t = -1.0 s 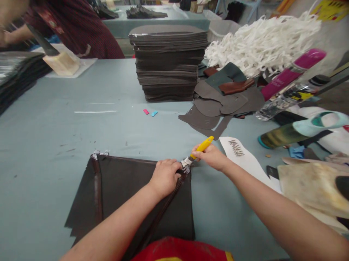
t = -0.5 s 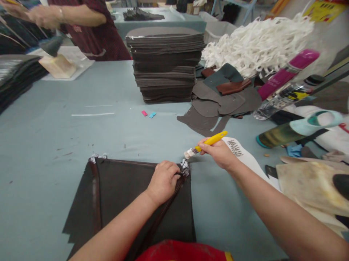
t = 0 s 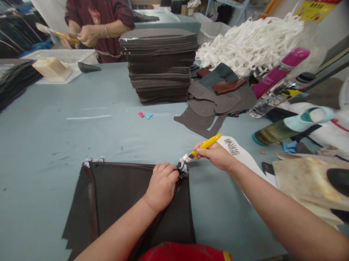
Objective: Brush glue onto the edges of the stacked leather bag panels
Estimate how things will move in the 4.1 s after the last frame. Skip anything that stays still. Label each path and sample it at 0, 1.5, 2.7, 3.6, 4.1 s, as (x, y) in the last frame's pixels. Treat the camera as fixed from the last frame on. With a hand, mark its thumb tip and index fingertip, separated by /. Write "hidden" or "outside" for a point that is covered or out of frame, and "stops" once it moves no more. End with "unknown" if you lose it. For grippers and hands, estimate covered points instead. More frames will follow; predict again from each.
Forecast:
yellow-handled glue brush: (201, 149) (204, 151) (208, 153) (198, 151) (200, 158)
left hand: (176, 177)/(179, 177) (175, 176)/(175, 169) (169, 170)/(168, 169) (173, 175)/(171, 175) (174, 175)/(172, 176)
right hand: (197, 151)/(196, 150) (196, 155)/(194, 156) (203, 157)/(200, 156) (192, 154)/(192, 154) (195, 163)/(194, 162)

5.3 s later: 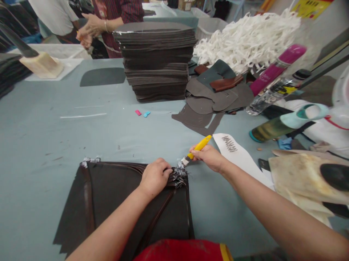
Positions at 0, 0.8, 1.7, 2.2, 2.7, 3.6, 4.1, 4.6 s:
yellow-handled glue brush: (196, 150) (212, 155) (323, 243) outside outside (239, 211) (261, 252) outside
left hand: (170, 170)/(171, 172) (170, 169)/(169, 172) (241, 229)/(244, 231) (175, 191)/(171, 187) (162, 203)/(158, 198) (210, 234)/(210, 232) outside outside
right hand: (191, 153)/(190, 153) (209, 159)/(207, 155) (335, 240)/(324, 235) outside outside (239, 194)/(247, 211) (261, 238)/(265, 251) outside

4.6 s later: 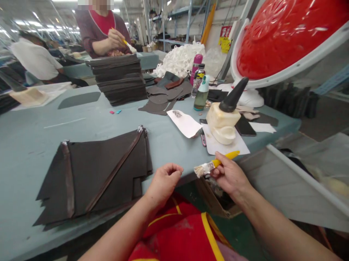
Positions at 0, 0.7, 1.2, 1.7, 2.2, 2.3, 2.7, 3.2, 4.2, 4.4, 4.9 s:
yellow-handled glue brush: (216, 163) (245, 176) (203, 191) (207, 196) (271, 215) (274, 225) outside (266, 258) (250, 193) (241, 195) (224, 193)
left hand: (182, 173)/(183, 173) (205, 179)/(199, 184) (207, 177)/(200, 175) (220, 194)/(220, 191) (250, 242)/(234, 236) (252, 247)/(235, 243) outside/(240, 248) (243, 257)/(234, 248) (203, 188)/(201, 194) (203, 186)/(202, 194) (208, 189)/(209, 205)
right hand: (215, 151)/(221, 162) (230, 167)/(226, 163) (197, 213)/(188, 189) (191, 212)/(193, 202) (252, 209)/(245, 208) (252, 218)/(246, 217) outside (240, 259)/(248, 244) (230, 192)/(236, 189) (221, 194)/(228, 193) (212, 190)/(215, 191)

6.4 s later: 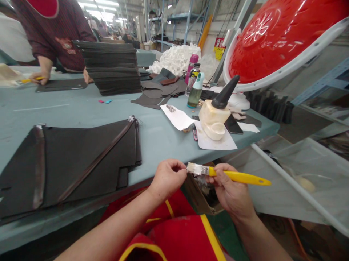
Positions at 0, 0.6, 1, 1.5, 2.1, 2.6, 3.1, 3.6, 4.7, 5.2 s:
yellow-handled glue brush: (227, 175) (220, 171) (222, 169) (223, 173) (221, 174) (231, 166) (222, 166) (222, 167) (225, 169) (225, 169)
left hand: (185, 172)/(187, 173) (177, 169)/(180, 172) (183, 167)/(186, 167) (183, 172)/(185, 173) (179, 170)/(182, 173) (165, 157)/(167, 159) (185, 158)/(187, 159) (187, 166)/(189, 167) (182, 162)/(186, 161) (189, 168)/(191, 169)
right hand: (219, 170)/(217, 171) (221, 163)/(218, 167) (221, 161)/(220, 165) (214, 167)/(214, 169) (213, 169)/(211, 170) (229, 161)/(229, 165) (229, 156)/(227, 174) (220, 158)/(221, 170) (228, 160)/(222, 166) (225, 160)/(219, 165)

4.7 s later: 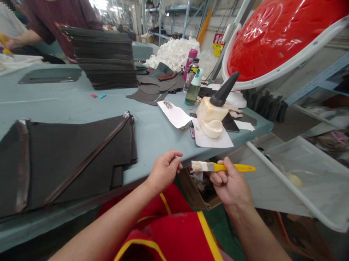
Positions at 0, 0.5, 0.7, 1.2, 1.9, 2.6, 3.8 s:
yellow-handled glue brush: (222, 167) (223, 168) (221, 168) (231, 169) (241, 178) (242, 175) (241, 181)
left hand: (179, 160)/(183, 160) (187, 167)/(189, 168) (188, 169)/(190, 169) (198, 167)/(196, 169) (209, 167)/(207, 169) (200, 159)/(205, 160) (201, 166)/(202, 169)
right hand: (226, 158)/(220, 164) (223, 159)/(217, 163) (220, 158)/(214, 164) (226, 158)/(223, 166) (235, 168)/(232, 176) (253, 166)/(241, 171) (235, 171)/(230, 172)

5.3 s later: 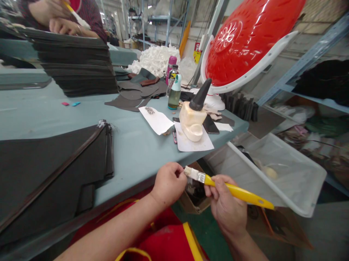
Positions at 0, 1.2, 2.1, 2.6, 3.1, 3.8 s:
yellow-handled glue brush: (227, 188) (224, 185) (225, 179) (218, 180) (222, 181) (208, 166)
left hand: (181, 175)/(184, 178) (180, 174)/(181, 179) (182, 176)/(185, 177) (178, 178)/(181, 179) (171, 173)/(173, 175) (168, 163)/(172, 162)
right hand: (218, 177)/(213, 180) (216, 176)/(211, 180) (216, 169)/(212, 173) (208, 171)/(205, 176) (214, 170)/(211, 175) (210, 161)/(213, 169)

